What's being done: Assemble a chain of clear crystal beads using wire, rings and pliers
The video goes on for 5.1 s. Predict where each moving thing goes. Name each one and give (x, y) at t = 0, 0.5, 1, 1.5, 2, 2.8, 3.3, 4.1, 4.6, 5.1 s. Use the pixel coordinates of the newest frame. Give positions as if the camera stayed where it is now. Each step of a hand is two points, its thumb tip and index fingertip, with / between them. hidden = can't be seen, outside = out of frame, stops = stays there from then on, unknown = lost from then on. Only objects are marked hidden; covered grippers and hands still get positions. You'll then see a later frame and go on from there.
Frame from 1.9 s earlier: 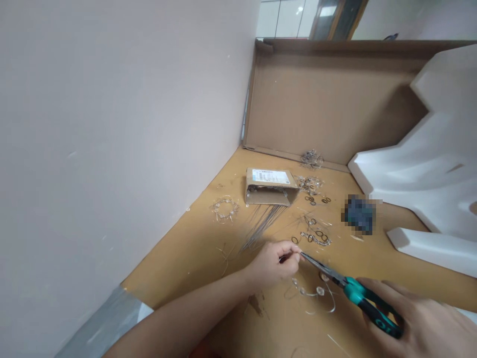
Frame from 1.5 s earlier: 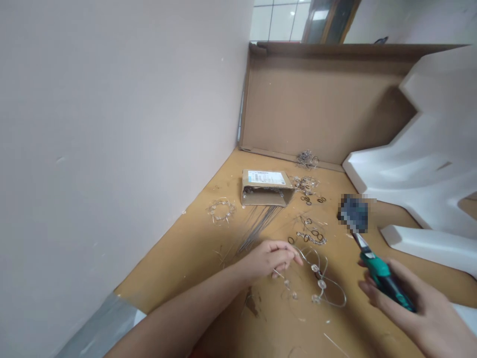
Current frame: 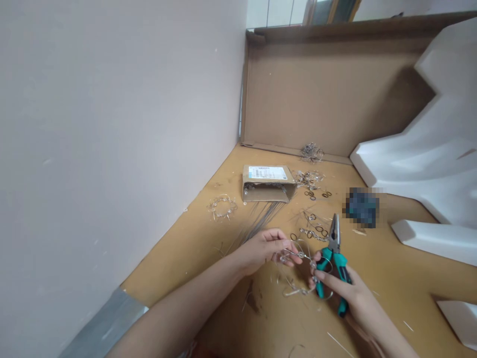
green-handled needle-nose pliers: (334, 260) (343, 258) (339, 256) (327, 259) (353, 266) (352, 262) stops
wire chain with clear crystal beads: (301, 272) (303, 269) (304, 269) (292, 272) (285, 261) (293, 266) (299, 259) (295, 257) stops
left hand: (294, 243)/(290, 249) (294, 242)/(288, 246) (292, 252)/(287, 249) (300, 250)/(298, 258) (288, 231)/(293, 243) (293, 238)/(302, 251) (288, 239)/(294, 237) (282, 232)/(274, 242) (283, 246)/(272, 258) (282, 241)/(271, 252)
right hand: (317, 267)/(316, 259) (323, 263)/(325, 256) (323, 263)/(323, 254) (316, 265)/(309, 259) (348, 271)/(353, 263) (325, 258)/(318, 249) (312, 250)/(304, 254) (317, 250)/(308, 249) (316, 252)/(309, 249) (311, 253)/(307, 245)

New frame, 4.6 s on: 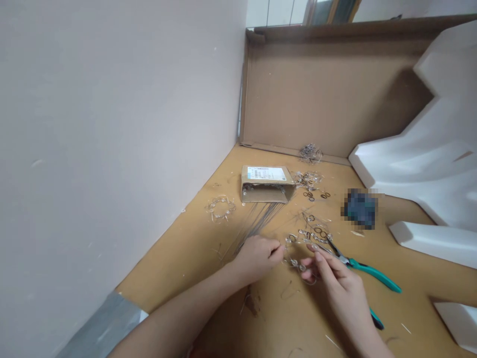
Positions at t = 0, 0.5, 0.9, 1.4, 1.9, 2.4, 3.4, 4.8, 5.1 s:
wire chain with clear crystal beads: (297, 256) (296, 256) (294, 264) (296, 268) (295, 265) (296, 264) stops
left hand: (282, 249)/(270, 261) (281, 243)/(270, 255) (284, 242)/(281, 254) (287, 242)/(281, 255) (283, 236)/(283, 247) (283, 236)/(283, 246) (281, 233)/(282, 244) (283, 233)/(284, 245) (284, 230)/(284, 238)
right hand: (315, 255)/(307, 251) (310, 255)/(305, 247) (305, 259)/(302, 252) (312, 257)/(301, 257) (313, 259)/(305, 252) (316, 257)/(309, 250) (313, 260)/(309, 250) (317, 254)/(313, 248) (317, 254)/(313, 248)

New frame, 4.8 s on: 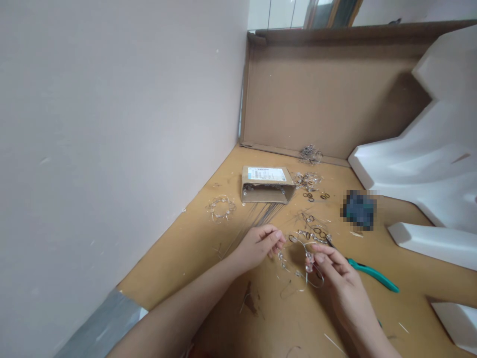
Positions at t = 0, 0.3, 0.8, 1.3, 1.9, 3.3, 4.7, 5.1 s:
wire chain with clear crystal beads: (297, 261) (297, 260) (295, 262) (295, 262) (294, 261) (285, 265) (294, 261) (298, 261)
left hand: (283, 233)/(283, 244) (284, 229)/(283, 237) (283, 229)/(284, 239) (284, 230)/(284, 239) (284, 230)/(284, 240) (277, 242)/(288, 247) (283, 245)/(291, 247) (290, 250)/(296, 253)
right hand: (316, 253)/(312, 247) (316, 253)/(312, 247) (316, 254)/(313, 244) (314, 257)/(309, 248) (313, 256)/(308, 248) (305, 258)/(304, 264) (307, 259)/(305, 265) (316, 255)/(310, 261)

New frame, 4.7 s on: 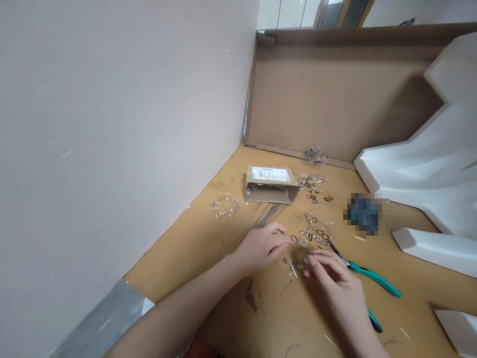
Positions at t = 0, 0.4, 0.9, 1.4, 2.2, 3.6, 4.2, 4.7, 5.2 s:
left hand: (285, 245)/(293, 247) (293, 250)/(298, 253) (293, 237)/(293, 244) (290, 233)/(290, 239) (292, 244)/(292, 244) (288, 239)/(288, 238) stops
right hand: (309, 259)/(307, 265) (319, 256)/(313, 262) (315, 257)/(311, 257) (321, 254)/(313, 254) (314, 262)/(307, 253) (310, 270)/(306, 246) stops

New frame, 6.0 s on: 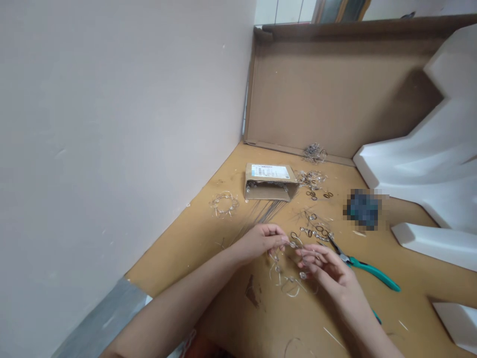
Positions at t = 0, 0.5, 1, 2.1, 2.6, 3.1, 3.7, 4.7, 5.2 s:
wire chain with clear crystal beads: (288, 266) (290, 271) (287, 269) (288, 267) (288, 258) (291, 259) (299, 266) (289, 282) (292, 276)
left hand: (293, 241)/(287, 246) (298, 258)/(292, 251) (292, 259)/(296, 256) (293, 249)/(289, 250) (290, 234)/(283, 237) (291, 235)/(285, 238) (293, 250)/(288, 243) (288, 267)/(293, 266) (293, 257)/(293, 260)
right hand: (310, 262)/(305, 251) (306, 262)/(303, 263) (303, 266)/(301, 266) (309, 259)/(306, 258) (309, 260)/(308, 244) (302, 261)/(300, 263) (312, 261)/(312, 266) (298, 268)/(298, 272) (303, 260)/(298, 263)

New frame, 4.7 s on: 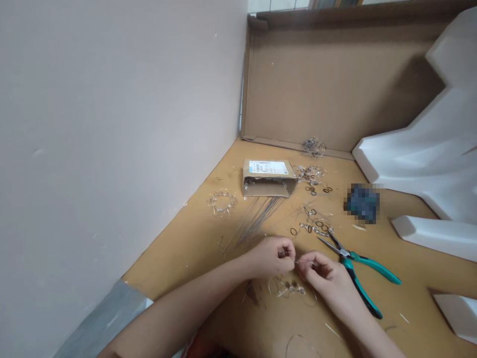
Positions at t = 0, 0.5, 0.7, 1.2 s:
left hand: (288, 264)/(293, 263) (294, 254)/(293, 258) (293, 258)/(291, 256) (286, 257)/(287, 254)
right hand: (298, 265)/(298, 269) (303, 257)/(299, 260) (302, 257)/(298, 259) (296, 256)/(294, 263)

